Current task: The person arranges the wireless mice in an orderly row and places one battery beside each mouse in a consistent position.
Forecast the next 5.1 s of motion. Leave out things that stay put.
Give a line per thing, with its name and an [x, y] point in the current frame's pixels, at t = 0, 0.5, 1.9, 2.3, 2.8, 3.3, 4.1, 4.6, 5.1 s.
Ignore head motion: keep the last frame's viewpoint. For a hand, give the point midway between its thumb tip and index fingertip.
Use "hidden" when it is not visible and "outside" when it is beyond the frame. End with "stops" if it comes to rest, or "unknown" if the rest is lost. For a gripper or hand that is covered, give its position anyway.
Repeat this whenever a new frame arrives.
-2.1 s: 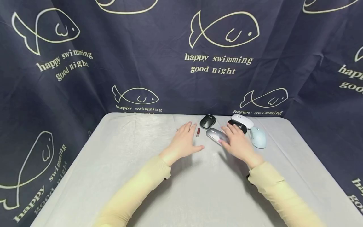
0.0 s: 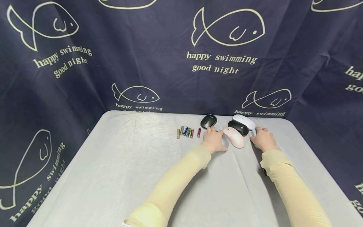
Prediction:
silver wireless mouse: [219, 138] [218, 140] [190, 144] [177, 147] [165, 147] [162, 149] [161, 147] stops
left hand: [228, 141] [226, 143] [197, 147] [185, 151] [171, 150] [167, 152] [167, 148] stops

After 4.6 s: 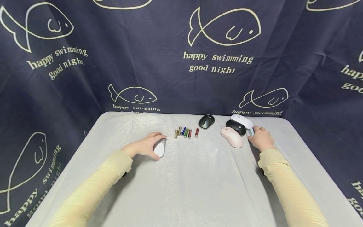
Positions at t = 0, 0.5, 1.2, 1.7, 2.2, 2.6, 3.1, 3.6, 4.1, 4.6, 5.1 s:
light blue wireless mouse: [255, 137] [255, 137] [256, 137] [253, 135] [241, 131] [227, 130] [212, 136] [198, 142] [188, 146] stops
right hand: [256, 132] [256, 132] [257, 131] [255, 128] [243, 122] [229, 121] [212, 128] [198, 134] [188, 138] [185, 141] [185, 141]

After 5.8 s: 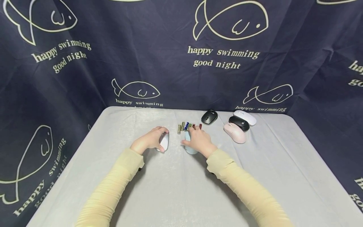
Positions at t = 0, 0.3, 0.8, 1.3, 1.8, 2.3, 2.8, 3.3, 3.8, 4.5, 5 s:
right hand: [189, 136] [192, 134] [207, 127] [221, 125] [230, 124] [232, 127] [233, 128] [233, 128] [233, 128] [233, 125] [229, 128]

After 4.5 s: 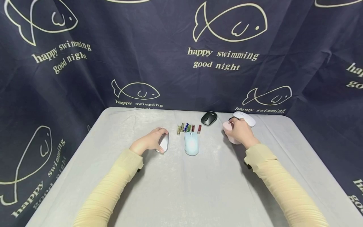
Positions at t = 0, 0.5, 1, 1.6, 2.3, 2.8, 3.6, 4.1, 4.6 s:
pink wireless mouse: [231, 132] [228, 136] [223, 140] [221, 144] stops
right hand: [232, 126] [229, 129] [225, 131] [222, 137] [222, 138] [223, 134] [236, 123] [239, 122] [239, 123]

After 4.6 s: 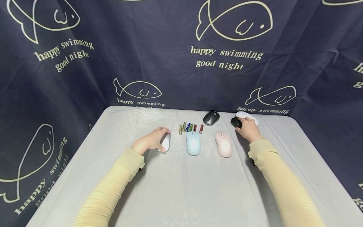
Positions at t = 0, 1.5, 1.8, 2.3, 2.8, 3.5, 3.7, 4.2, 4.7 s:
black wireless mouse: [239, 124] [239, 125] [237, 125] [235, 121] [228, 119] [207, 121] [200, 125] [182, 140] [173, 153]
right hand: [242, 123] [242, 123] [241, 122] [237, 117] [230, 114] [210, 117] [202, 121] [185, 138] [175, 153]

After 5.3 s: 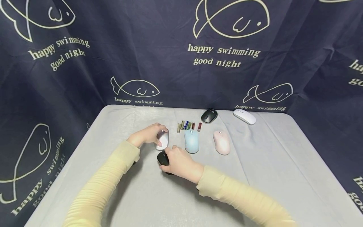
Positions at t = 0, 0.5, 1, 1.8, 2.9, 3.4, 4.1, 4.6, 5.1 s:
black wireless mouse: [165, 162] [165, 165] [166, 166] [168, 166] [164, 166] [161, 167] [158, 168] stops
right hand: [167, 162] [167, 165] [166, 166] [170, 171] [163, 170] [159, 169] [157, 171] stops

